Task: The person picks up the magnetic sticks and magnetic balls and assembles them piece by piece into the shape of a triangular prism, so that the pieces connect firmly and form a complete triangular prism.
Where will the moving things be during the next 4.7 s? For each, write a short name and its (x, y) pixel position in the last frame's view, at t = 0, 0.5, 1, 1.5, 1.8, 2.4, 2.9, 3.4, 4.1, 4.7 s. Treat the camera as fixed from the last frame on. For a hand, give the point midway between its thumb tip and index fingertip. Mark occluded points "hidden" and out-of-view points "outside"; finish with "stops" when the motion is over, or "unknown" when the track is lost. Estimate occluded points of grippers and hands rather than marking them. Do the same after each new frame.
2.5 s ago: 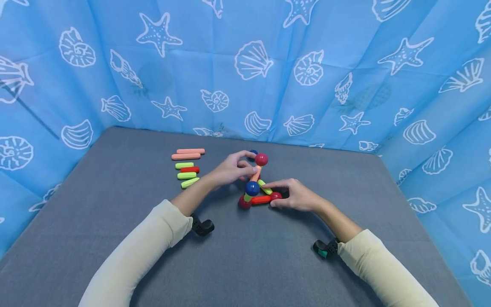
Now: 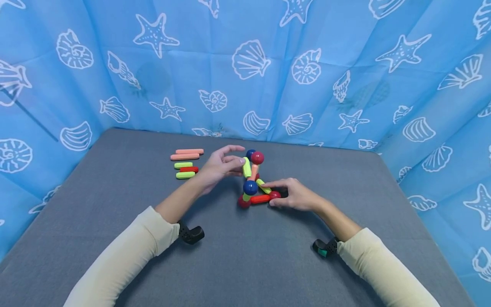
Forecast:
lime green magnetic stick: (247, 167) (254, 174) (253, 170) (253, 170) (254, 170) (257, 165) (255, 164) stops
lime green magnetic stick: (186, 176) (186, 176) (186, 176) (186, 176) (186, 176) (186, 176) (186, 176) (186, 176) (185, 176) (214, 186)
left hand: (248, 155) (256, 161) (257, 164) (254, 163) (249, 189) (245, 180) (240, 174) (218, 171) (186, 173) (216, 178)
right hand: (271, 195) (270, 195) (271, 195) (270, 195) (270, 195) (269, 201) (272, 198) (269, 185) stops

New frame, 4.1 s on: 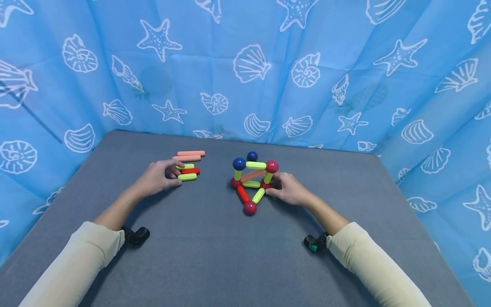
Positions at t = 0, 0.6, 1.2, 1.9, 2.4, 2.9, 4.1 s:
lime green magnetic stick: (187, 177) (215, 187) (248, 197) (253, 201) (249, 202) stops
blue magnetic ball: (252, 156) (252, 156) (252, 156) (252, 156) (252, 156) (252, 156) (264, 148)
left hand: (188, 175) (217, 179) (253, 190) (258, 203) (237, 180) stops
right hand: (269, 186) (269, 186) (269, 186) (268, 186) (266, 187) (269, 163) (270, 146)

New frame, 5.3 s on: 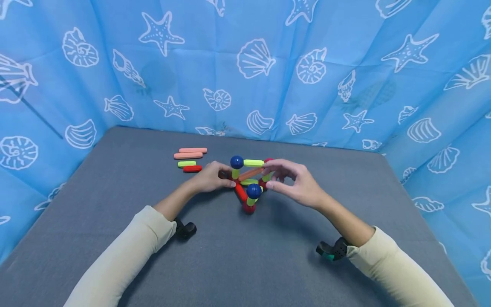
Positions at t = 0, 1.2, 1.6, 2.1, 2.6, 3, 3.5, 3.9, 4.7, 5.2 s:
long peach magnetic stick: (188, 155) (188, 155) (188, 155) (188, 153) (216, 170) (236, 185) (242, 185) stops
red magnetic stick: (193, 169) (193, 169) (193, 169) (193, 169) (193, 169) (193, 169) (193, 169) (193, 169) (193, 171) (205, 174)
left hand: (241, 181) (204, 149) (180, 150) (185, 144) (209, 156) (229, 171) (239, 162) (233, 173) (193, 170) (206, 164)

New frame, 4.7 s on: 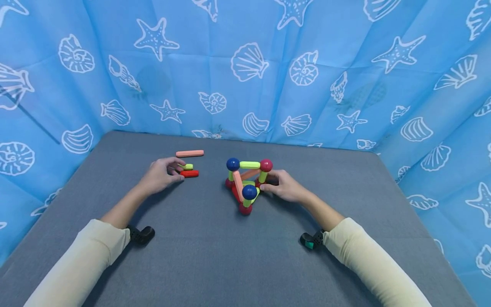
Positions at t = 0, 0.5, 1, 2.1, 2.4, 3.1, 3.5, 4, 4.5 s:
lime green magnetic stick: (249, 165) (249, 165) (249, 165) (252, 164) (259, 166) (265, 167) stops
lime green magnetic stick: (247, 203) (247, 203) (247, 203) (242, 200) (235, 193) (234, 184) stops
blue magnetic ball: (249, 193) (249, 193) (249, 193) (243, 190) (237, 181) (235, 171) stops
long peach magnetic stick: (239, 185) (239, 185) (239, 185) (235, 186) (238, 183) (245, 176) stops
red magnetic stick: (189, 173) (201, 176) (236, 179) (240, 173) (242, 168) (248, 163) stops
left hand: (190, 172) (203, 166) (231, 166) (243, 188) (241, 183) (239, 181) (220, 167) (181, 146) (183, 145)
right hand: (263, 183) (263, 182) (263, 182) (264, 185) (268, 194) (263, 176) (262, 180) stops

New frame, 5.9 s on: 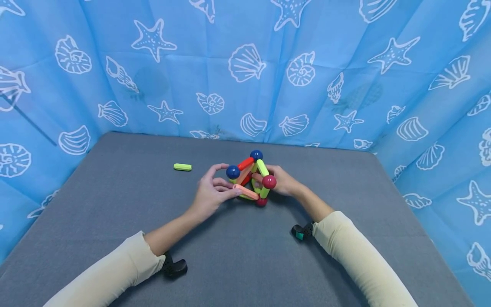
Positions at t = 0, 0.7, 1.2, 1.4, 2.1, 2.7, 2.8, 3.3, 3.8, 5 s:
lime green magnetic stick: (183, 167) (183, 167) (183, 167) (183, 167) (185, 166) (202, 161) (209, 156) (249, 176) stops
left hand: (239, 178) (243, 176) (243, 177) (234, 179) (182, 161) (202, 157) (209, 154) (248, 170) (251, 180) (268, 208)

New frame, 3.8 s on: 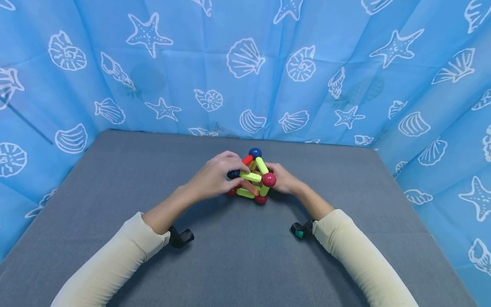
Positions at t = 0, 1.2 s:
left hand: (251, 178) (268, 206)

